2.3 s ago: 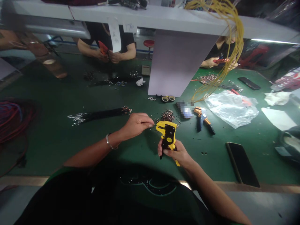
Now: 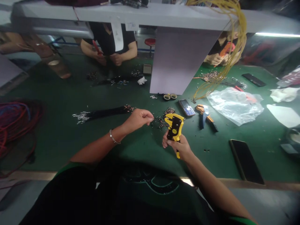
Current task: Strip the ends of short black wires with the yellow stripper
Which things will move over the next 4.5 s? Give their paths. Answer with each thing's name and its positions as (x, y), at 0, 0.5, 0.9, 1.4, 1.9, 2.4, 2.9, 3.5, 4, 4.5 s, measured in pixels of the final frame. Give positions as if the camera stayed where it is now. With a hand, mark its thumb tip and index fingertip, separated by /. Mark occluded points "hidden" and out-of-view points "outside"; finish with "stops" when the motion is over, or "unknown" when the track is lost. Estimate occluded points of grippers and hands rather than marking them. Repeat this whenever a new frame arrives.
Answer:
yellow and black wire stripper: (175, 130) (172, 132) (169, 134) (169, 136) (169, 137) (169, 139) (167, 137) (171, 133) (171, 132) (176, 127)
short black wire: (155, 119) (157, 120) (157, 122) (157, 124) (156, 125) (156, 126) (155, 124) (155, 120) (157, 121) (160, 126)
left hand: (153, 119)/(153, 121) (154, 121)/(155, 122) (154, 122)/(157, 124) (155, 124)/(157, 127) (155, 126)/(156, 127) (154, 125)/(156, 127) (153, 124)/(155, 126) (152, 121)/(154, 122) (156, 121)/(157, 124) (159, 125)/(161, 128)
right hand: (167, 141)/(167, 136) (167, 145)/(164, 137) (165, 147)/(162, 140) (165, 150)/(161, 143) (164, 150)/(163, 146) (163, 150)/(164, 147) (161, 148)/(164, 147) (165, 146)/(164, 140) (167, 146)/(163, 137) (169, 140)/(167, 131)

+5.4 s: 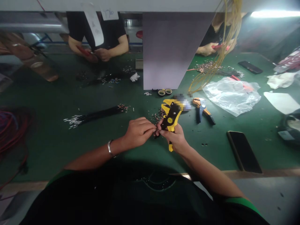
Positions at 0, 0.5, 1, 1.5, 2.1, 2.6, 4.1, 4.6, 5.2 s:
yellow and black wire stripper: (171, 119) (172, 120) (165, 125) (161, 128) (162, 129) (162, 130) (157, 130) stops
short black wire: (156, 129) (156, 130) (147, 116) stops
left hand: (156, 129)/(158, 132) (155, 129)/(156, 133) (143, 116)/(146, 118) (144, 116)/(146, 119) (146, 118)/(147, 119) (145, 118)/(147, 120) (144, 117)/(147, 118) stops
right hand: (159, 131)/(161, 128) (160, 132)/(162, 126) (157, 141)/(157, 131) (155, 144)/(153, 135) (155, 145)/(153, 136) (155, 143)/(155, 138) (150, 139)/(154, 136) stops

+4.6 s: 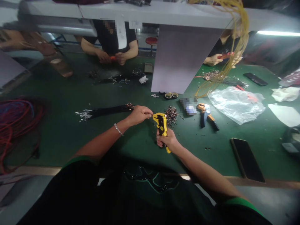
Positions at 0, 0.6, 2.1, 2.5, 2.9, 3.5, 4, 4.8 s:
yellow and black wire stripper: (162, 128) (161, 128) (168, 132) (156, 142) (157, 146) (169, 142) (173, 137) (157, 160)
short black wire: (153, 114) (152, 115) hidden hidden (139, 107) (149, 112) (149, 107) (121, 100)
left hand: (150, 116)/(152, 117) (150, 116)/(153, 117) (140, 114)/(143, 120) (132, 106)/(133, 104) (141, 115)/(143, 115) (150, 117)/(150, 118) (149, 114)/(148, 115) (125, 107)/(126, 106)
right hand: (156, 137)/(159, 134) (156, 137)/(159, 134) (161, 146)/(165, 140) (151, 157)/(154, 150) (157, 164)/(157, 155) (170, 159)/(167, 150) (173, 149)/(169, 140) (164, 165)/(160, 157)

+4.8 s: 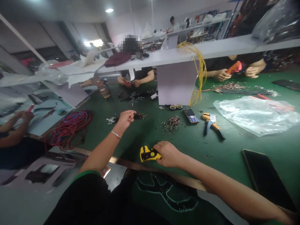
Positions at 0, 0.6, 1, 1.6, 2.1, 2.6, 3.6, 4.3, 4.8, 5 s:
yellow and black wire stripper: (153, 154) (156, 145) (157, 136) (156, 145) (156, 145) (156, 145) (156, 145) (156, 145) (156, 145) (158, 142)
short black wire: (133, 109) (126, 115) (127, 109) (145, 107) (145, 106) (143, 104) (147, 106) (145, 108) (143, 106) (142, 106)
left hand: (135, 113)/(135, 113) (128, 118)/(127, 117) (130, 111)/(130, 111) (148, 110)/(150, 111) (147, 109)/(149, 110) (145, 107)/(146, 108) (149, 111)/(151, 110) (150, 112)/(151, 113) (147, 110)/(148, 110) (146, 109)/(147, 109)
right hand: (158, 159)/(156, 153) (160, 149)/(160, 144) (158, 142)/(160, 135) (151, 136)/(152, 133) (152, 124)/(152, 126) (154, 127)/(154, 131) (156, 123)/(155, 125) (156, 127)/(156, 130) (159, 150)/(156, 140) (159, 147)/(158, 140)

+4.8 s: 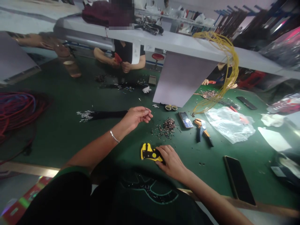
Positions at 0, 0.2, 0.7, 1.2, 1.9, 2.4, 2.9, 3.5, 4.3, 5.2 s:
yellow and black wire stripper: (154, 155) (157, 152) (173, 143) (177, 143) (165, 139) (164, 138) (165, 139) (164, 140) (159, 143) (160, 144)
short black wire: (144, 106) (142, 106) (140, 103) (142, 104) (142, 105) (143, 105) (143, 106) (143, 106) (145, 106) (152, 114)
left hand: (150, 112)/(151, 113) (149, 111)/(150, 111) (148, 108)/(148, 110) (149, 110)/(150, 111) (149, 111)/(151, 112) (149, 111)/(151, 112) (149, 112)/(150, 113) (149, 113)/(151, 114) (148, 113)/(151, 112) (153, 120)/(152, 121)
right hand: (157, 162)/(154, 150) (160, 159)/(158, 149) (175, 152)/(170, 142) (174, 159)/(169, 147) (162, 156)/(157, 143) (159, 153)/(155, 143) (157, 150)/(155, 143) (156, 149)/(155, 144) (151, 150)/(153, 148) (153, 156)/(155, 153)

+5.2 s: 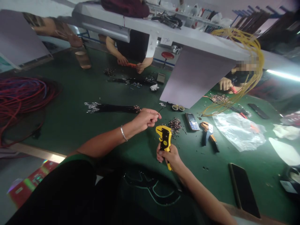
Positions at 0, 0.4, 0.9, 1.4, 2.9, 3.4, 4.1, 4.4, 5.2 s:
yellow and black wire stripper: (165, 142) (165, 143) (162, 144) (163, 142) (167, 143) (169, 142) (170, 142) stops
short black wire: (160, 111) (159, 111) (159, 111) (157, 108) (154, 104) (154, 104) (155, 105) stops
left hand: (160, 117)/(160, 118) (160, 118)/(159, 119) (159, 118)/(159, 119) (156, 117)/(158, 117) (159, 111)/(160, 111) (159, 111)/(160, 111) (159, 112)/(161, 113) stops
right hand: (157, 153)/(159, 151) (158, 157)/(159, 154) (155, 155)/(157, 153) (157, 154)/(158, 152) (162, 157)/(158, 151) (163, 157)/(159, 150) (163, 155)/(160, 151) stops

